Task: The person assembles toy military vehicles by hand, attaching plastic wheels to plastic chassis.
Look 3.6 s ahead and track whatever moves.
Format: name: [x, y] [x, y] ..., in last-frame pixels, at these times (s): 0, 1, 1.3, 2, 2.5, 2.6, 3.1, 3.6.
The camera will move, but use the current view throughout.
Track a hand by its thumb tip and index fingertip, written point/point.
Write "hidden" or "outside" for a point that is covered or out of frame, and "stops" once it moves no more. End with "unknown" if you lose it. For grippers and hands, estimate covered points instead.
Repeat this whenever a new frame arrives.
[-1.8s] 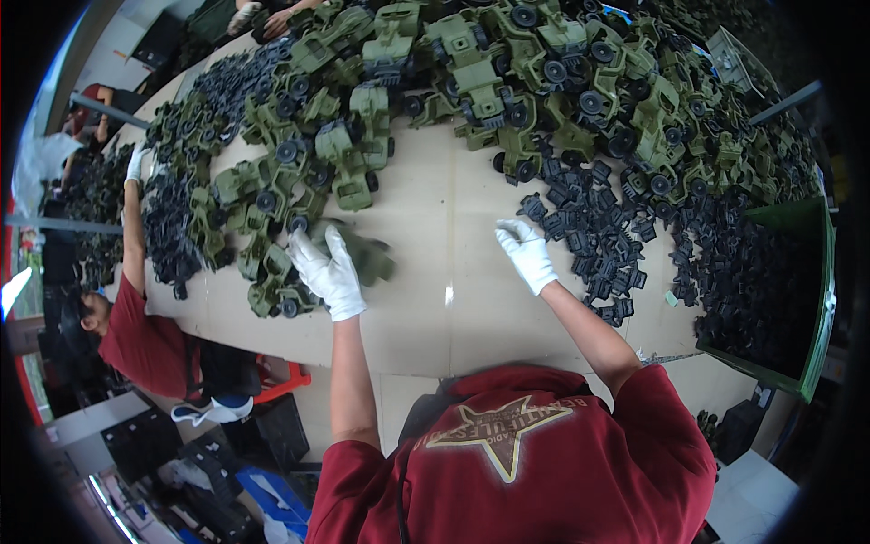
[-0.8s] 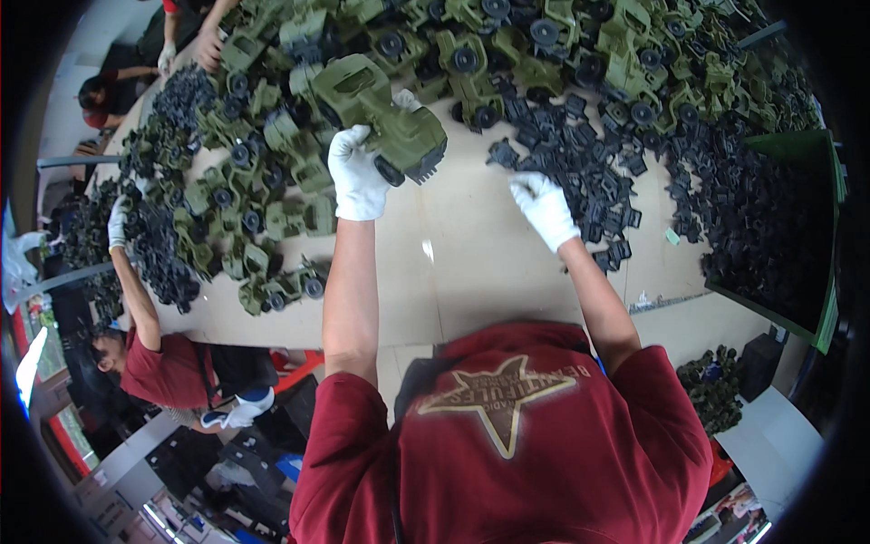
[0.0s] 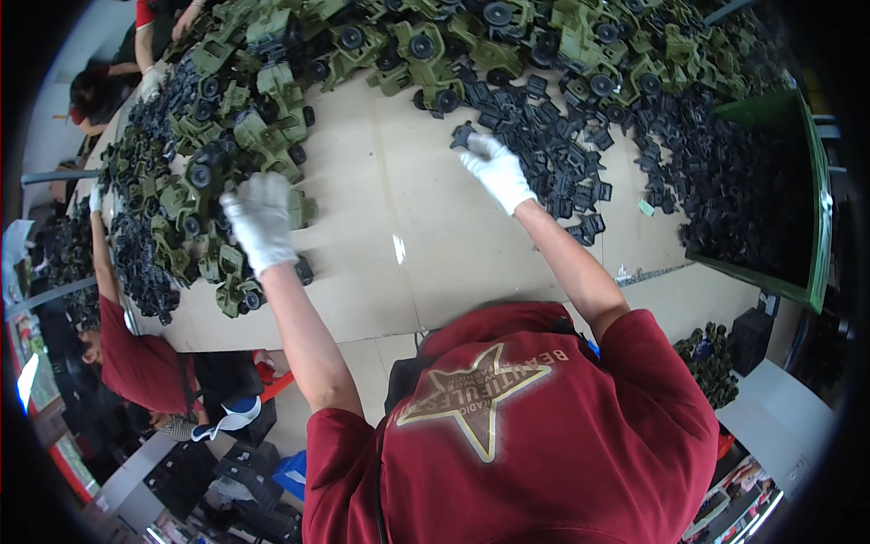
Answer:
green toy military truck: [294, 209] [291, 203] [273, 191] hidden hidden hidden hidden hidden
green toy military truck: [582, 34] [582, 34] [582, 34] [582, 34] [582, 34] [582, 34] [582, 34] outside
green toy military truck: [276, 283] [272, 255] [248, 235] hidden hidden hidden hidden hidden
left hand: [221, 198]/[245, 176] [301, 229]/[259, 262] [278, 209]/[237, 251] [317, 178]/[294, 156] [313, 211]/[296, 196] [368, 239]/[350, 218] [598, 81]/[513, 58] [520, 23]/[495, 12]
right hand: [459, 154]/[469, 136] [280, 201]/[283, 185] [434, 231]/[436, 222] [543, 270]/[547, 263] [558, 302]/[560, 294] [562, 295]/[562, 288] [606, 291]/[604, 283] [600, 312]/[599, 309]

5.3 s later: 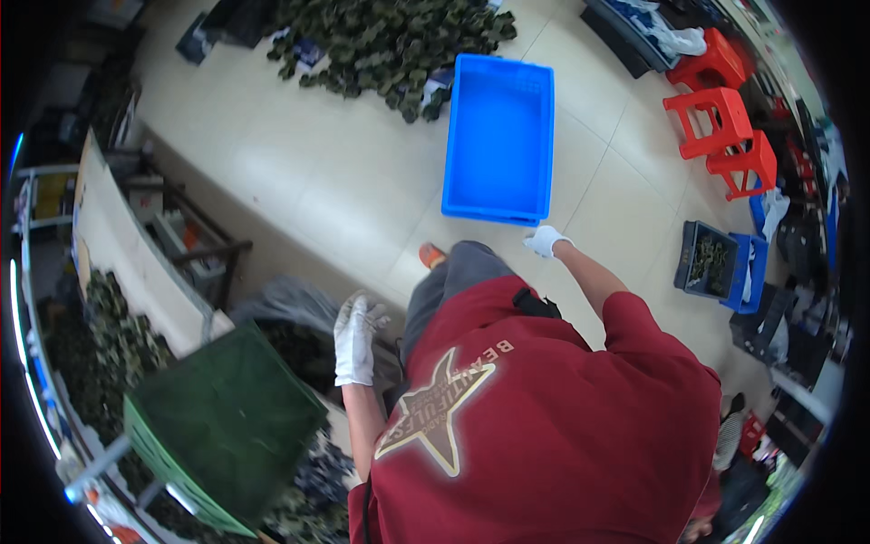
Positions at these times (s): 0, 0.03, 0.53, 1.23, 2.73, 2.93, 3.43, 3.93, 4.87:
left hand: [364, 301]/[367, 295] [350, 287]/[352, 282] [334, 208]/[339, 208] [345, 118]/[350, 129] [148, 161]/[152, 164] [126, 135]/[130, 138] [127, 124]/[130, 127] [127, 105]/[129, 107] [129, 55]/[130, 57]
right hand: [521, 242]/[526, 240] [517, 239]/[522, 239] [511, 212]/[515, 211] [519, 94]/[525, 101] [213, 55]/[222, 55] [209, 52]/[215, 52] [155, 51]/[161, 50] [162, 41]/[166, 42] [173, 22]/[175, 23]

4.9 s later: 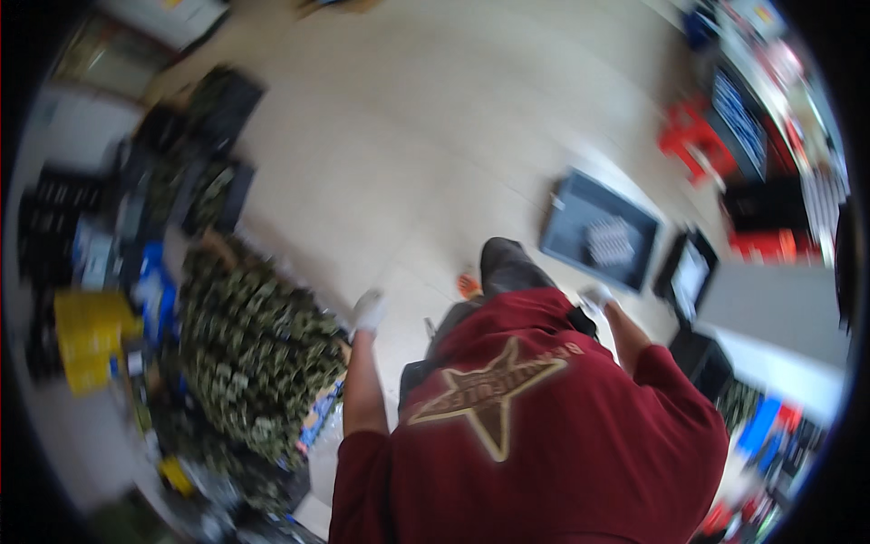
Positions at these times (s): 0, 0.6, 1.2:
left hand: [396, 284]/[396, 289] [328, 184]/[330, 190] [254, 170]/[256, 172]
right hand: [588, 294]/[590, 300] [475, 143]/[482, 149] [293, 51]/[300, 52]

